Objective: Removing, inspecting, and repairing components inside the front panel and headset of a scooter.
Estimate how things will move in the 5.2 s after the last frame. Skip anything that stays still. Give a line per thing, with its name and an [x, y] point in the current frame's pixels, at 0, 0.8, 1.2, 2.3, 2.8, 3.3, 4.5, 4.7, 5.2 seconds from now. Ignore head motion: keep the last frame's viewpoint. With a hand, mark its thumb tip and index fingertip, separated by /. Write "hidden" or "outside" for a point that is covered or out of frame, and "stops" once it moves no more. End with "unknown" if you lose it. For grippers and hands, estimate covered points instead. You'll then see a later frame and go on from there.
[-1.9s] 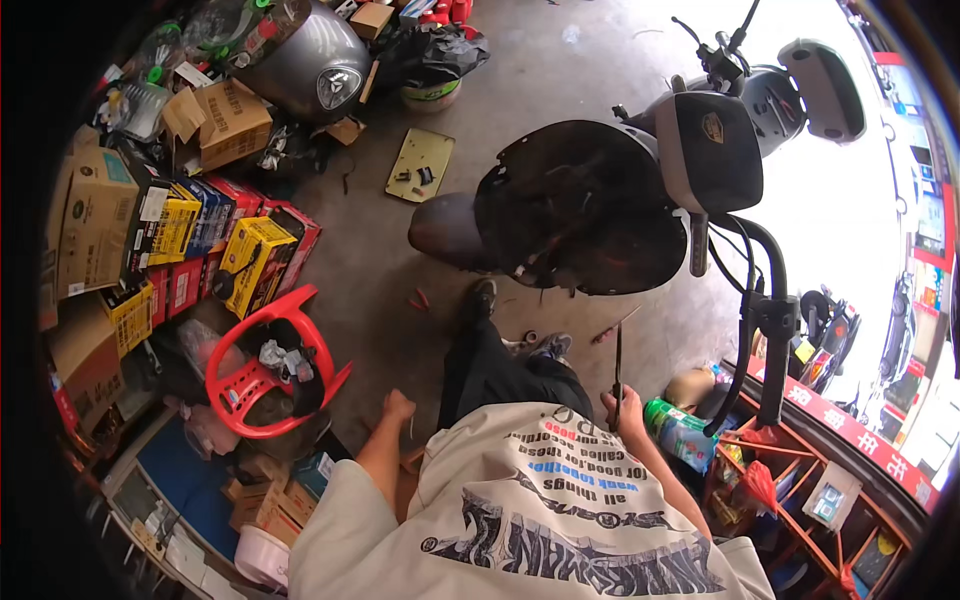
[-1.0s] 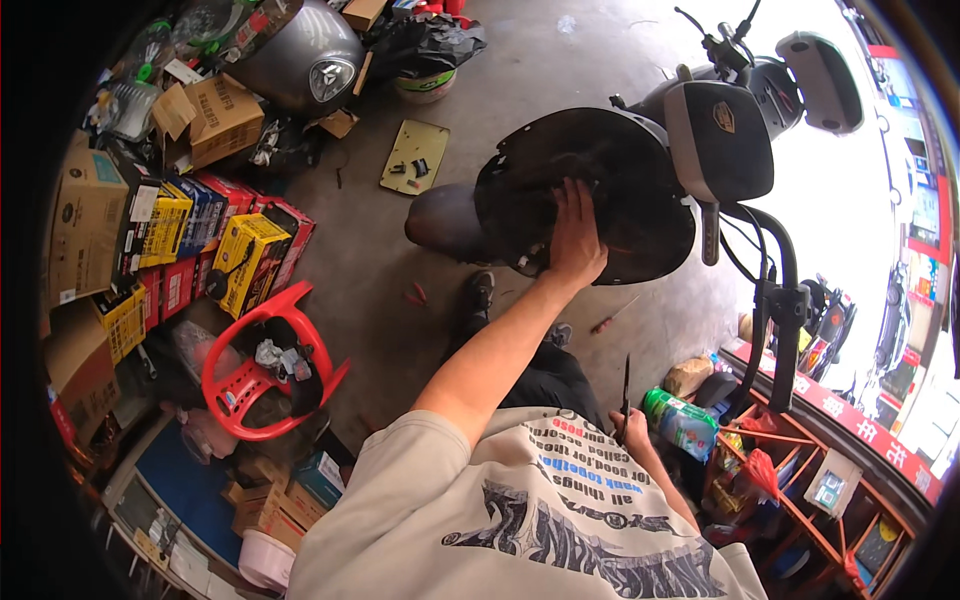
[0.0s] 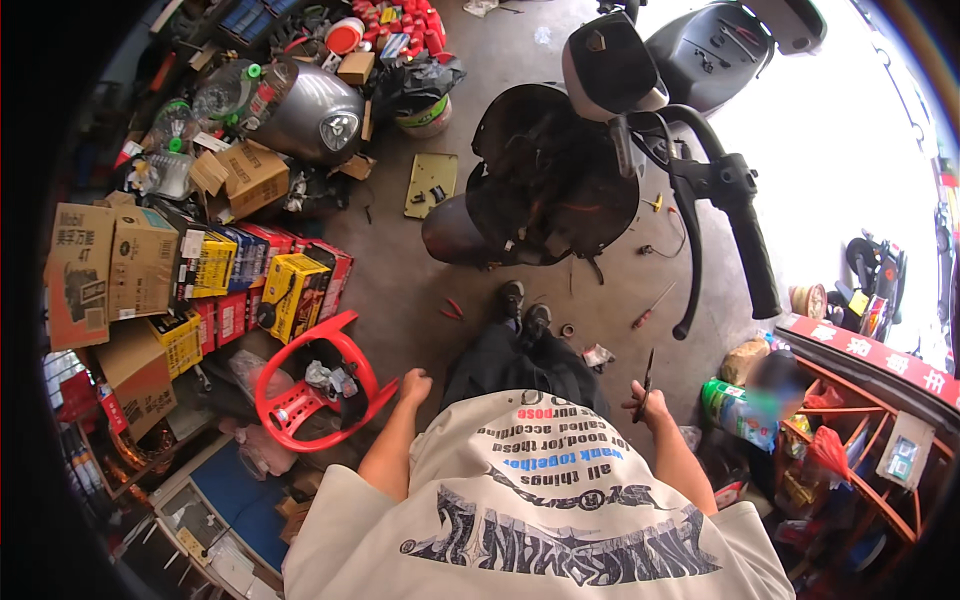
black scissors: [645, 390] [584, 370] [526, 360] hidden [517, 314] stops
small curved black plastic cover: [438, 193] [438, 193] [438, 193] [440, 186] [401, 197] [413, 217] [561, 172] [572, 165] [596, 145]
left hand: [429, 376]/[425, 366] [354, 324]/[354, 316] [352, 264]/[355, 261] [442, 201]/[435, 183] [410, 222]/[400, 192] [411, 246]/[420, 193] [546, 156]/[556, 155] [559, 144]/[568, 143] [580, 135]/[585, 126]
right hand: [632, 381]/[632, 395] [580, 359]/[580, 365] [524, 370]/[521, 375] [575, 425]/[576, 420] [474, 318]/[477, 318] [425, 240]/[434, 234] [582, 199]/[581, 182] [587, 192]/[588, 175] [599, 178]/[625, 161]

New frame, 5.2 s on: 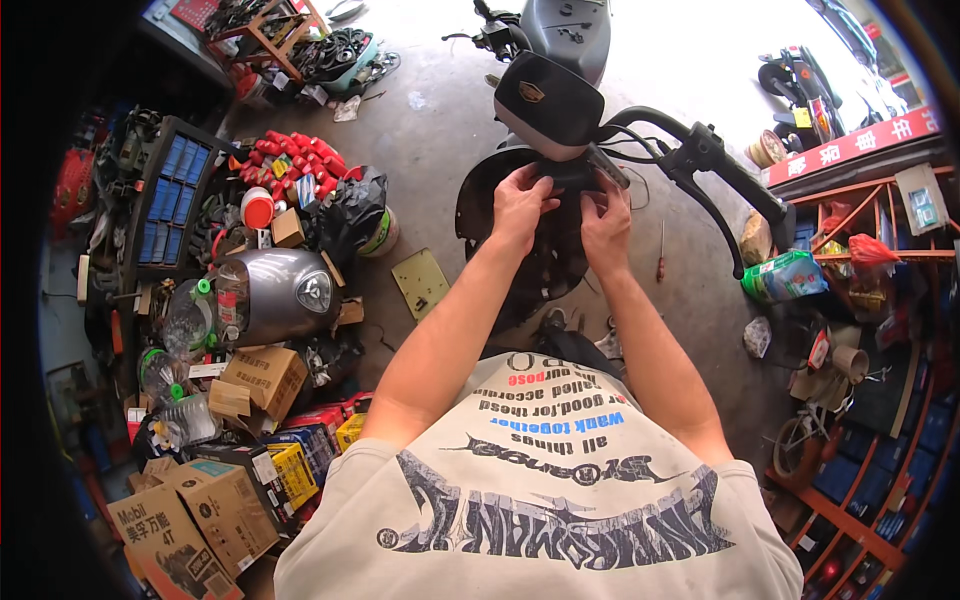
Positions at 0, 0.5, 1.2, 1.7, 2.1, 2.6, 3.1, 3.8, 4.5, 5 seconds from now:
small curved black plastic cover: [569, 175] [571, 168] [563, 168] [577, 163] [582, 164] [588, 159] [592, 165] [582, 164] [576, 158] [574, 161]
left hand: [552, 177]/[547, 165] [551, 163]/[541, 158] [544, 165]/[545, 158] [558, 166]/[555, 163] [569, 167]/[559, 159] [590, 166]/[583, 161] [597, 172]/[587, 165] [575, 165]/[568, 162] [562, 138]/[557, 155] [559, 140]/[549, 157]
right hand: [589, 200]/[597, 174] [583, 181]/[592, 157] [592, 165]/[591, 152] [594, 156]/[593, 140] [589, 154]/[591, 138] [596, 153]/[599, 141] [600, 164]/[604, 155] [598, 160]/[594, 148] [592, 161]/[585, 147] [588, 165]/[589, 151]

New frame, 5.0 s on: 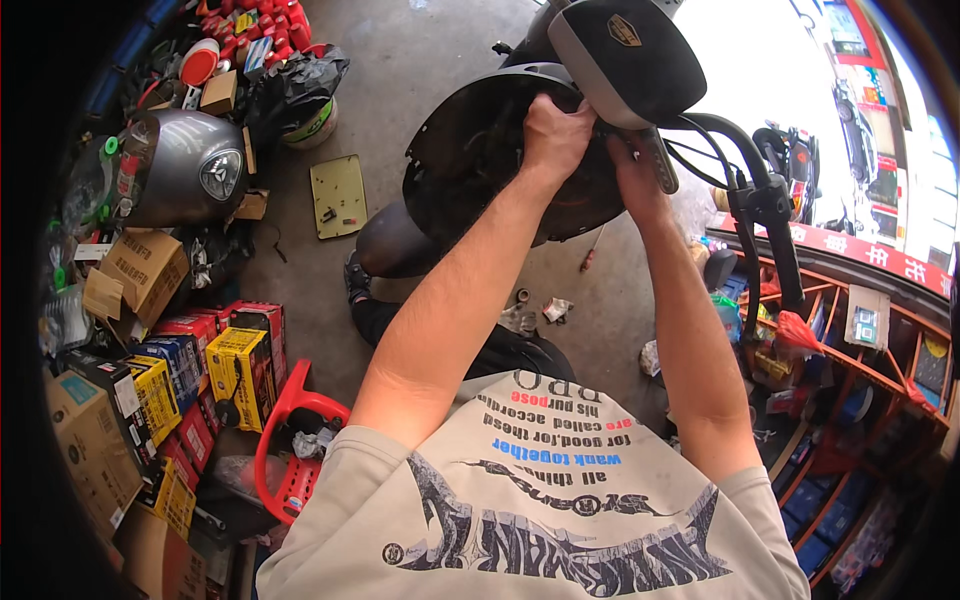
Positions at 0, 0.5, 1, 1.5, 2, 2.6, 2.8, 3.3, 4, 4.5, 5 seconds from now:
small curved black plastic cover: [598, 127] [600, 142] [607, 141] [607, 144] [598, 128] [587, 121] [582, 122] [571, 125] [564, 120] [563, 108] [564, 110]
left hand: [597, 97]/[568, 109] [609, 150]/[604, 139] [605, 150]/[607, 133] [605, 138]/[608, 136] [560, 112]/[555, 89] [568, 115]/[574, 91] [561, 121]/[570, 93] [556, 113]/[557, 84] [537, 109]/[553, 81] [543, 98]/[563, 69] [552, 86]/[565, 73]
right hand: [611, 140]/[615, 125] [614, 139]/[616, 126] [618, 139]/[618, 128] [621, 139]/[612, 135] [620, 133]/[626, 122] [609, 133]/[614, 127] [608, 131]/[613, 123] [599, 134]/[602, 128] [601, 125]/[599, 118] stops

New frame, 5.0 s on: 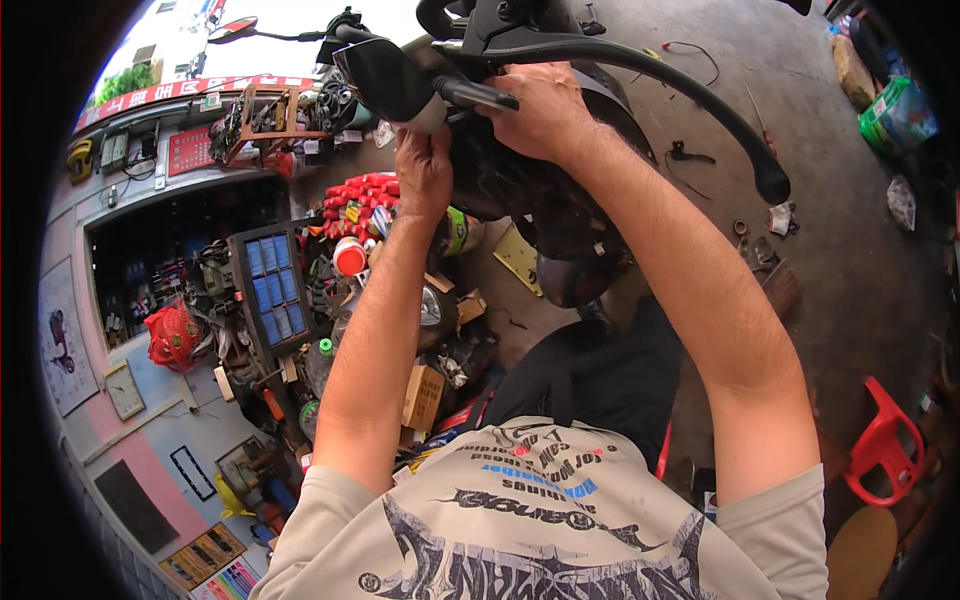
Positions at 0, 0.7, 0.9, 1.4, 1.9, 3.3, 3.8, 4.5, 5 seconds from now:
small curved black plastic cover: [471, 124] [492, 115] [495, 116] [514, 102] [525, 100] [550, 87] [545, 90] [533, 93] [537, 87]
left hand: [443, 126]/[440, 105] [454, 125]/[452, 112] [461, 121]/[460, 115] [470, 112]/[459, 96] [511, 133]/[501, 120] [536, 100]/[541, 84] [545, 104]/[534, 84] [532, 107]/[528, 85] [532, 97]/[540, 92]
right hand: [489, 102]/[489, 93] [527, 101]/[511, 88] [535, 93]/[516, 81] [548, 85]/[533, 67] [534, 79]/[529, 61] [553, 79]/[562, 77] [550, 86]/[545, 67] [530, 102]/[529, 83] [522, 72]/[549, 75]

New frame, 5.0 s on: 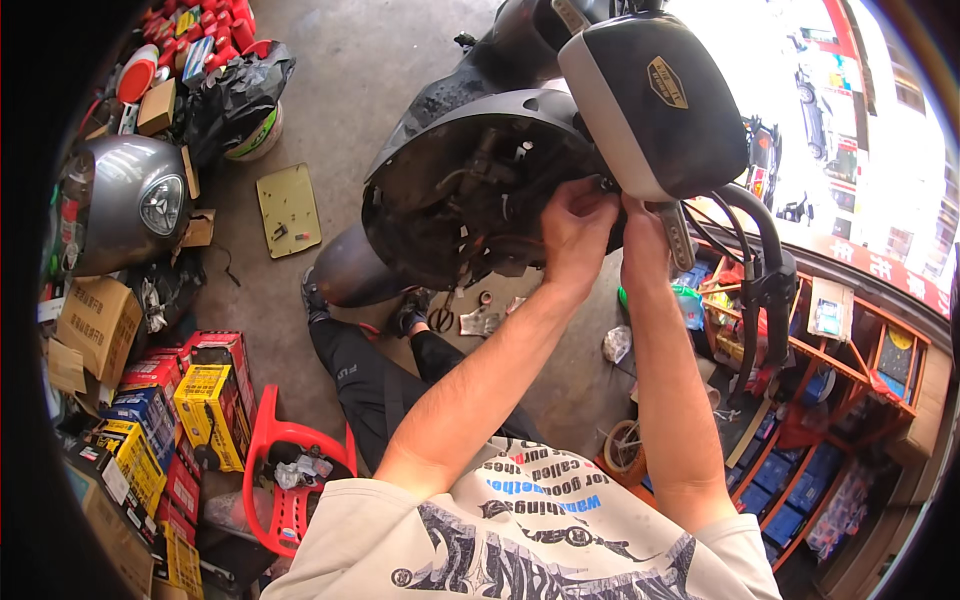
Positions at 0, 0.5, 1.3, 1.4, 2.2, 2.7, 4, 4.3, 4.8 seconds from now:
small curved black plastic cover: [614, 187] [616, 190] [617, 185] [615, 185] [615, 183] [617, 184] [609, 179] [601, 173] [592, 159]
left hand: [615, 197]/[598, 182] [616, 199]/[602, 182] [610, 196]/[601, 181] [611, 196]/[602, 180] [606, 191]/[604, 179] [616, 199]/[607, 184] [552, 174]/[553, 157] [571, 148]/[579, 120] [572, 155]/[585, 129]
right hand: [633, 180]/[618, 185] [621, 204]/[619, 182] [625, 195]/[623, 182] [625, 195]/[622, 182] [624, 197]/[629, 180] [625, 193]/[632, 178] [612, 194]/[627, 173] [614, 189]/[624, 167] [595, 171]/[602, 163]

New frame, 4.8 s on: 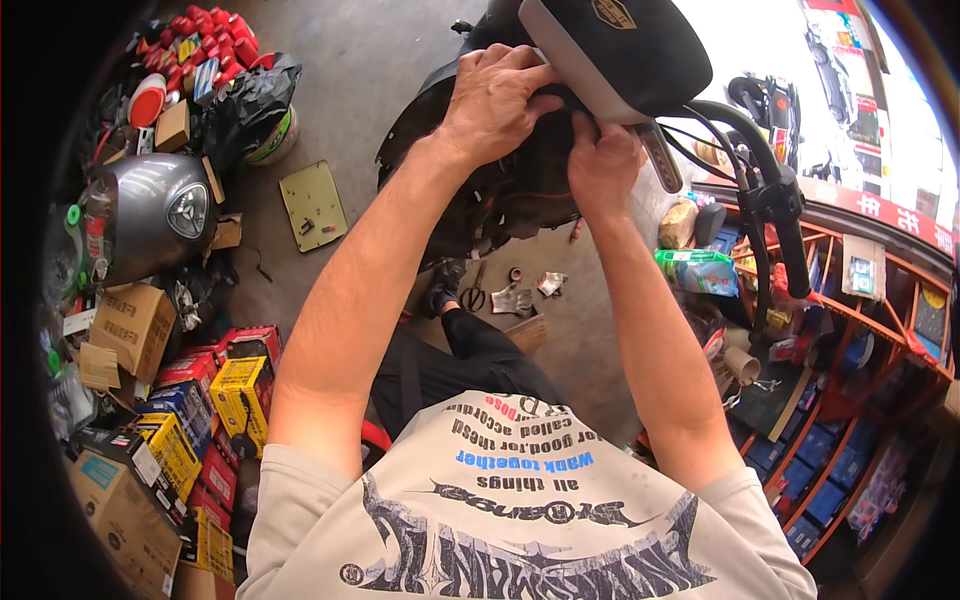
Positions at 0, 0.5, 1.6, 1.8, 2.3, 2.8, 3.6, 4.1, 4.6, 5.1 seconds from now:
small curved black plastic cover: [574, 103] [563, 105] [577, 113] [576, 114] [574, 111] [565, 111] [563, 139] [559, 119] [563, 128] [565, 128]
left hand: [553, 101]/[561, 76] [546, 98]/[554, 74] [552, 86]/[559, 66] [551, 84]/[559, 64] [538, 88]/[558, 69] [527, 85]/[552, 71] [516, 126]/[516, 107] [531, 85]/[540, 94] [529, 97]/[530, 107] [520, 107]/[538, 78]
right hand: [580, 115]/[588, 107] [576, 117]/[582, 105] [594, 135]/[606, 111] [592, 135]/[605, 111] [591, 132]/[603, 109] [590, 134]/[601, 109] [593, 142]/[594, 133] [586, 143]/[589, 125] [591, 146]/[591, 134] [618, 158]/[619, 126]

